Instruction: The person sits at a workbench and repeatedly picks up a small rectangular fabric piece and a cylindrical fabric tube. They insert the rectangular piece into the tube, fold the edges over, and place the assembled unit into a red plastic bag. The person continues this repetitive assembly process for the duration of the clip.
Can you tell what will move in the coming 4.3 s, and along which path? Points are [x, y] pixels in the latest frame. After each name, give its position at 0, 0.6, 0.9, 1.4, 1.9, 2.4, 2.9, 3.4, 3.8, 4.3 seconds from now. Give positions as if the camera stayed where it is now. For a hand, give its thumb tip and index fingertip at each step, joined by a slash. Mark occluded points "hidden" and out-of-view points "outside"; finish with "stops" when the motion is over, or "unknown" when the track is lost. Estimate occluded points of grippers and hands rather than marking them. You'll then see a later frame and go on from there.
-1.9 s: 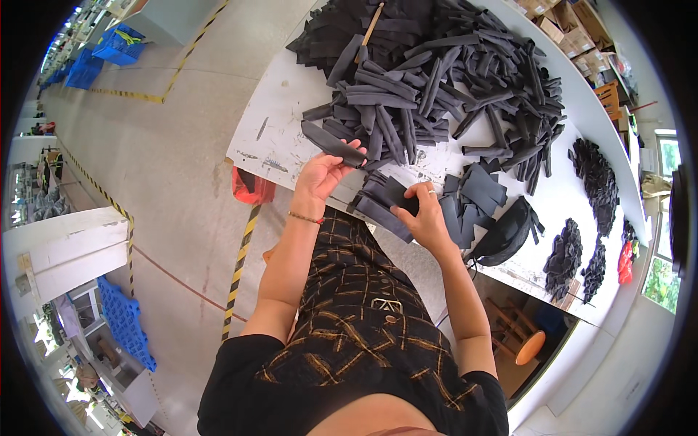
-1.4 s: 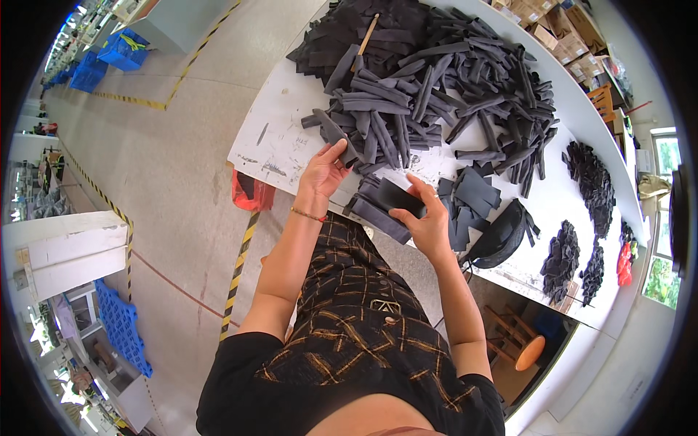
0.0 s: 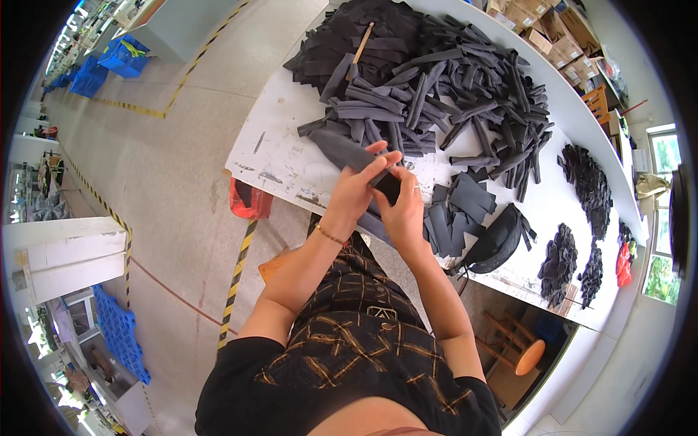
gray fabric tube: [349, 155] [352, 157] [352, 161] [365, 153] [374, 153] [373, 155] [374, 157] [370, 156] [380, 167] [377, 185]
left hand: [381, 157]/[383, 150] [385, 165]/[400, 166] [377, 155]/[391, 155] [376, 141]/[391, 140] [388, 149]/[403, 148] [381, 145]/[394, 142] [384, 150]/[397, 146] [362, 135]/[379, 128] [364, 140]/[383, 135] [352, 152]/[358, 148]
right hand: [378, 192]/[392, 171] [388, 200]/[392, 189] [400, 201]/[404, 196] [409, 193]/[414, 191] [409, 193]/[412, 190] [409, 204]/[412, 201] [410, 200]/[412, 198] [411, 183]/[419, 184] [417, 192]/[423, 190] [411, 202]/[409, 196]

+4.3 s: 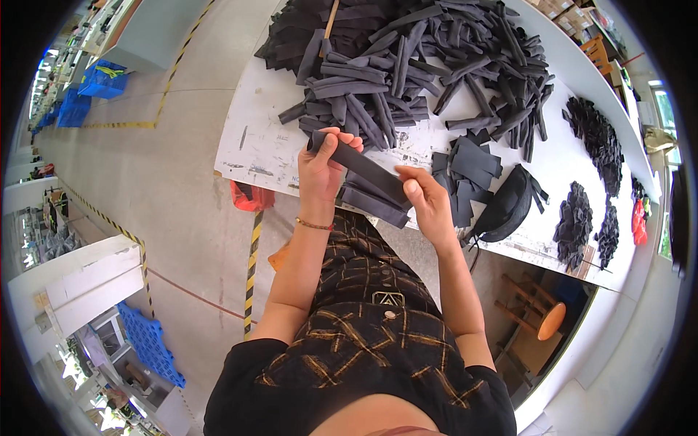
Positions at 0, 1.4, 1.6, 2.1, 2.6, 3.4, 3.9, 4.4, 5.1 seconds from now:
gray fabric tube: [362, 168] [374, 209] [382, 213] hidden hidden hidden hidden hidden hidden
stack of flat assembled fabric sleeves: [373, 201] [373, 201] [367, 184] [350, 187] [347, 204] [337, 215] [328, 211] [327, 212] [339, 175]
left hand: [329, 136]/[336, 130] [354, 199]/[349, 193] [374, 212]/[374, 207] [377, 206]/[377, 201] [382, 205]/[380, 201] [359, 198]/[350, 177] [369, 207]/[346, 185] [363, 214]/[344, 186] [365, 209]/[363, 163]
right hand: [402, 182]/[400, 174] [404, 215]/[407, 214] [402, 212]/[408, 209] [380, 187]/[387, 165] [388, 184]/[392, 172] [383, 206]/[382, 188] [376, 212]/[378, 184] [374, 220]/[379, 187] [380, 204]/[378, 162]

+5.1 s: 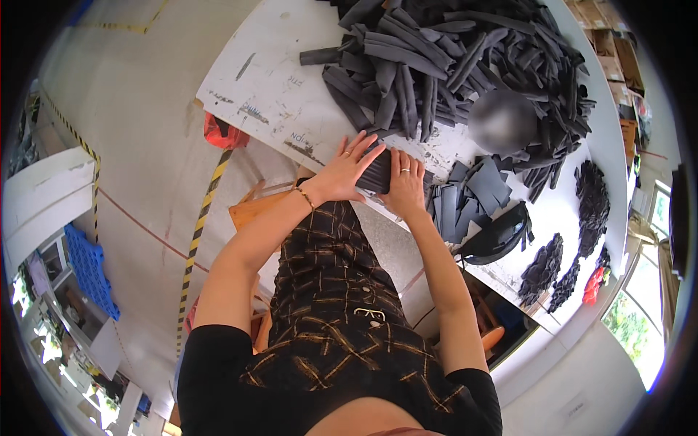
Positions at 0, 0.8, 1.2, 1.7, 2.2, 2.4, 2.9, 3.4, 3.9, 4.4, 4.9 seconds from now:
stack of flat assembled fabric sleeves: [382, 172] [384, 182] [370, 189] [307, 183] [226, 163] [213, 139] [220, 108] [221, 120] [234, 81] [244, 82] [238, 86]
red plastic bag: [224, 132] [224, 132] [224, 132] [224, 132] [224, 132] [217, 109] [239, 113] [231, 99] [221, 111] [251, 112] [252, 114]
left hand: [365, 195]/[383, 145] [364, 197]/[379, 152] [360, 195]/[368, 167] [303, 189]/[292, 164] [197, 146]/[191, 132] [201, 126]/[200, 127] [232, 97]/[224, 99] [213, 65]/[221, 63] [217, 89]/[217, 87] [252, 89]/[254, 81] [249, 99]/[250, 92]
right hand: [380, 193]/[396, 149] [378, 167]/[401, 145] [371, 209]/[387, 168] [328, 192]/[318, 157] [235, 176]/[245, 148] [216, 149]/[230, 131] [223, 110]/[229, 112] [220, 120]/[230, 118] [235, 95]/[241, 85] [241, 87]/[253, 79] [236, 90]/[246, 84]

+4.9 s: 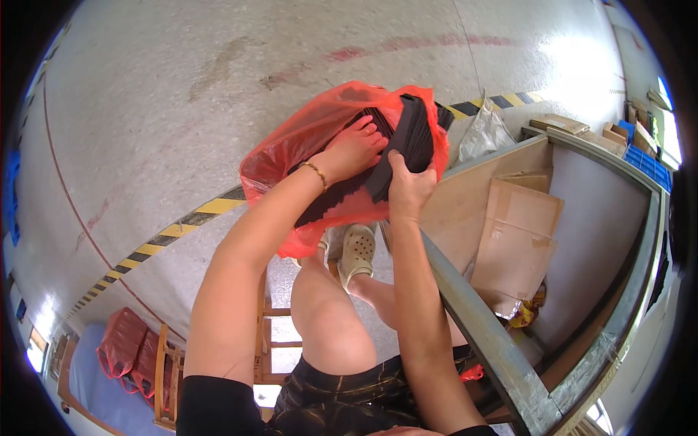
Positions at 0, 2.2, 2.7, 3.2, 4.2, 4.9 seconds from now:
stack of flat assembled fabric sleeves: [406, 144] [392, 122] [394, 128] [391, 125] [385, 119] [385, 115]
red plastic bag: [338, 161] [336, 161] [338, 163] [335, 146] [325, 152] [325, 152]
left hand: [372, 155]/[382, 142] [400, 88]/[405, 79] [399, 92]/[402, 87] [451, 122]/[455, 115] [379, 130]/[380, 114] [372, 149]/[378, 117]
right hand: [395, 149]/[413, 148] [380, 143]/[410, 130] [381, 139]/[412, 121] [379, 147]/[404, 124] [388, 132]/[410, 115] [376, 125]/[412, 108]

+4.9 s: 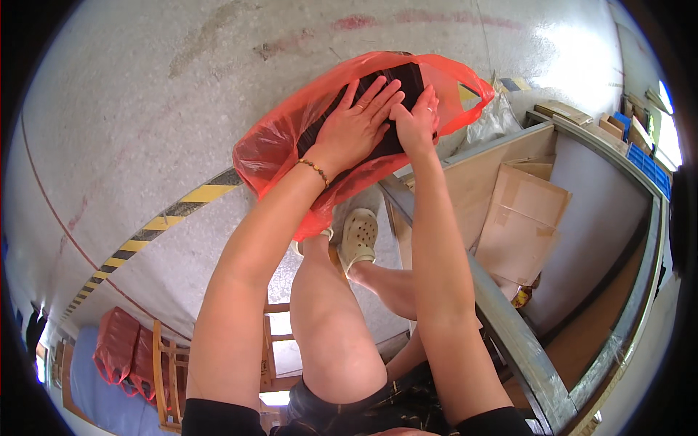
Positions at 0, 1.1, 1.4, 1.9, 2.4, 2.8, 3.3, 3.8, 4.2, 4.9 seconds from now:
red plastic bag: [336, 133] [387, 136] [379, 143] [341, 168] [346, 164] [319, 180] [316, 154] [299, 161] stops
left hand: [389, 131]/[399, 95] [420, 142]/[430, 111] [410, 143]/[419, 105] [268, 215]/[251, 183] [236, 236]/[254, 226] [183, 278]/[199, 263] [186, 207]/[206, 196] [249, 303]/[245, 299] [264, 355]/[260, 330] [275, 360]/[265, 339]
right hand: [392, 103]/[431, 87] [529, 143]/[511, 171] [529, 143]/[508, 167] [451, 119]/[444, 124] [475, 124]/[466, 128] [495, 128]/[479, 129] [464, 154]/[498, 125] [473, 414]/[476, 396] unknown

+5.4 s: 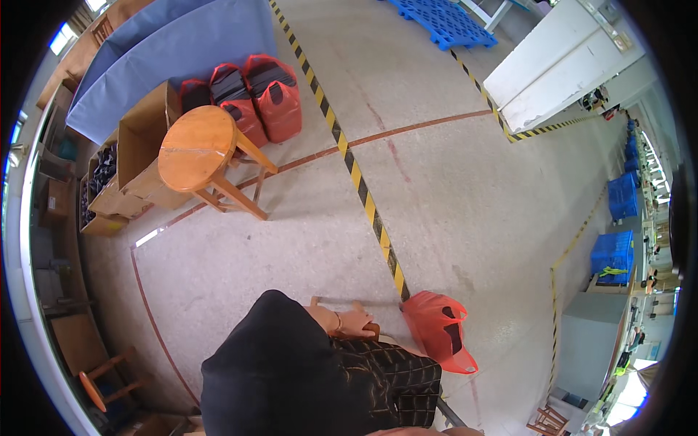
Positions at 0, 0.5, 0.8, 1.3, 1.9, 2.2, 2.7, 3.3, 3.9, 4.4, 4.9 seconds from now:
square wooden stool: [365, 329] [361, 332] [360, 330] [347, 322] hidden hidden hidden hidden hidden hidden hidden
left hand: [374, 336]/[367, 325] [374, 335]/[369, 323] [368, 331]/[367, 319] [357, 320]/[355, 311] [383, 321]/[389, 310] [395, 305]/[402, 291] outside outside outside outside outside
right hand: [506, 407]/[533, 407] [522, 427]/[541, 427] outside outside outside outside outside outside outside outside outside

